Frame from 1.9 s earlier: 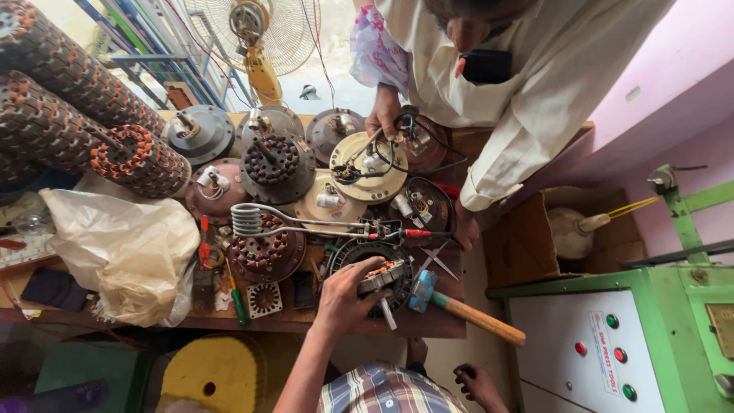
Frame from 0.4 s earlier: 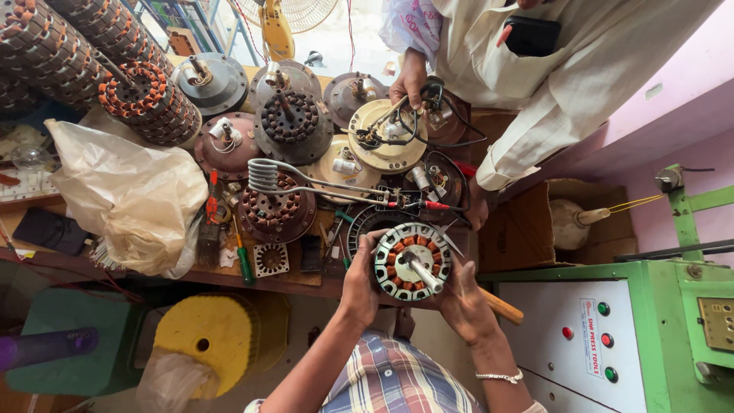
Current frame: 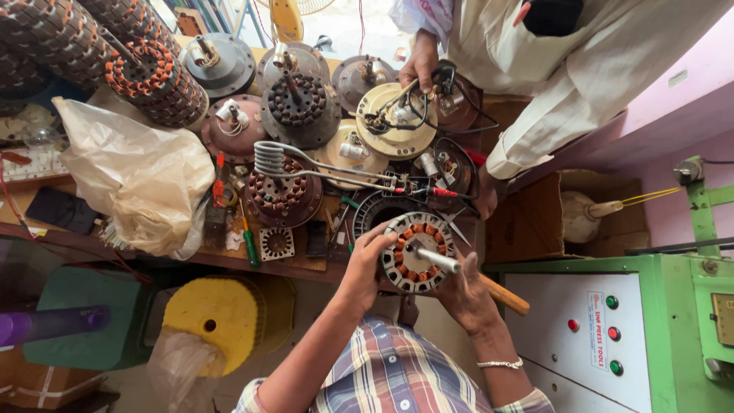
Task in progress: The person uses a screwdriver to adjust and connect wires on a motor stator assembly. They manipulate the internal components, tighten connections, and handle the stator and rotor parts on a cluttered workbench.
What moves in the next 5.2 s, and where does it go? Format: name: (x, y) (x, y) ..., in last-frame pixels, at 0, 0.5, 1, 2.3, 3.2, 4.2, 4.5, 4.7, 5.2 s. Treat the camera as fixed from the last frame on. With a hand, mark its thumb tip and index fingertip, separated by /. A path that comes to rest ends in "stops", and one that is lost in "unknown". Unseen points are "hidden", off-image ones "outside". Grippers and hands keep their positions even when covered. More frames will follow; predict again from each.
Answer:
copper-wound stator with steel shaft: (417, 252) (422, 248) (425, 248) (418, 266) (426, 273) stops
left hand: (394, 235)/(406, 219) (396, 252)/(407, 217) (406, 271)/(392, 202) (402, 291)/(391, 218) (408, 299)/(406, 227) (418, 301)/(410, 229) (431, 286)/(426, 254) (423, 274)/(417, 248) (426, 280)/(417, 244)
right hand: (424, 280)/(424, 243) (485, 253)/(436, 239) (475, 251)/(445, 233) (451, 284)/(451, 239) (464, 264)/(445, 249) (461, 268)/(445, 259) (458, 270)/(443, 257) (475, 269)/(440, 254) (483, 258)/(446, 251)

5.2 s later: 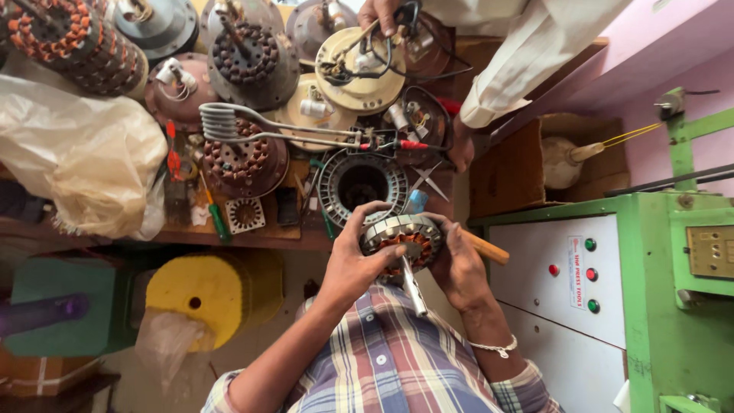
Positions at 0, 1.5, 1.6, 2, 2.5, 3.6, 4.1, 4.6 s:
copper-wound stator with steel shaft: (401, 243) (390, 243) (399, 231) (364, 201) (370, 198) (384, 182) stops
small scrap of sandpaper: hidden hidden hidden hidden hidden (203, 240) (231, 268) (369, 261)
left hand: (401, 253)/(388, 215) (368, 231)/(327, 188) (305, 230)/(263, 203) (278, 281)/(270, 272) (319, 248)/(307, 225) (207, 254)/(198, 236) (228, 271)/(229, 263) (366, 269)/(368, 264)
right hand: (459, 224)/(421, 219) (387, 251)/(392, 229) (386, 230)/(389, 212) (358, 206)/(356, 190) (381, 194)/(384, 182) (399, 300)/(405, 296) (389, 298)/(391, 293) (373, 268)/(369, 257)

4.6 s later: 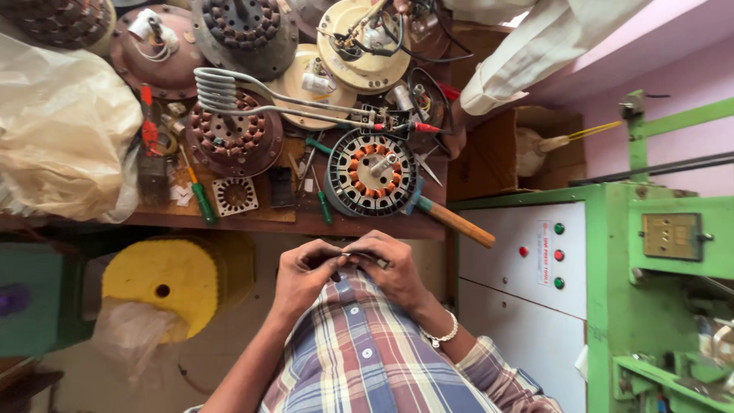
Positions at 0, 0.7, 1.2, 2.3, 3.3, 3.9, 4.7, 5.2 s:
small scrap of sandpaper: (346, 254) (364, 226) (366, 230) (463, 225) (438, 202) (390, 187) hidden hidden
left hand: (342, 261)/(344, 256) (364, 229)/(365, 225) (363, 228)/(357, 228) (361, 162)/(358, 150) (352, 178)/(349, 180) (337, 223)/(334, 223) (342, 246)/(338, 246) (345, 220)/(347, 226)
right hand: (351, 261)/(347, 250) (376, 230)/(377, 221) (369, 225)/(365, 224) (470, 227)/(462, 225) (443, 202)/(441, 201) (388, 192)/(394, 187) (401, 184)/(400, 176) (410, 176)/(411, 155)

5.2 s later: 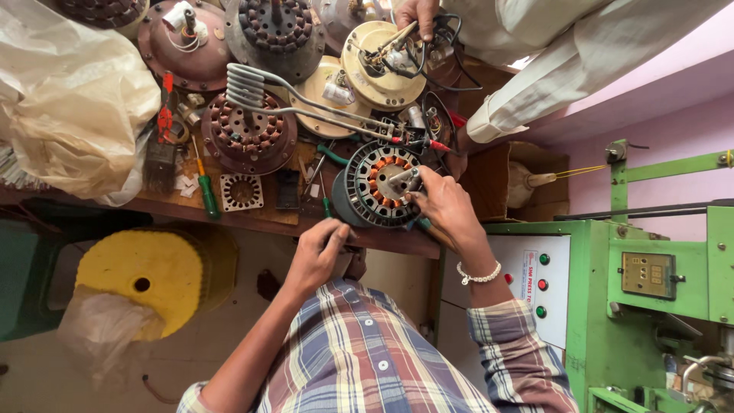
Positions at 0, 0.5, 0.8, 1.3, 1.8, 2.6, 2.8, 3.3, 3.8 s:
copper-wound stator with steel shaft: (389, 182) (393, 183) (395, 181) (392, 183) (388, 195) (381, 186) (381, 186) (381, 186) (371, 178)
small scrap of sandpaper: hidden hidden hidden hidden hidden (415, 202) (441, 210) (462, 207) (465, 210)
left hand: (347, 227)/(348, 233) (364, 194)/(363, 205) (355, 191)/(362, 207) (348, 183)/(371, 201) (377, 193)/(371, 176) (435, 172)/(429, 161) (361, 147)/(362, 145) (325, 182)/(322, 174) (380, 221)/(372, 189)
right hand: (413, 194)/(417, 174) (408, 199)/(410, 188) (408, 197)/(407, 178) (409, 199)/(407, 184) (407, 207)/(426, 211) (425, 199)/(420, 203) (463, 209)/(456, 212) (491, 197)/(479, 200) (484, 200)/(476, 203)

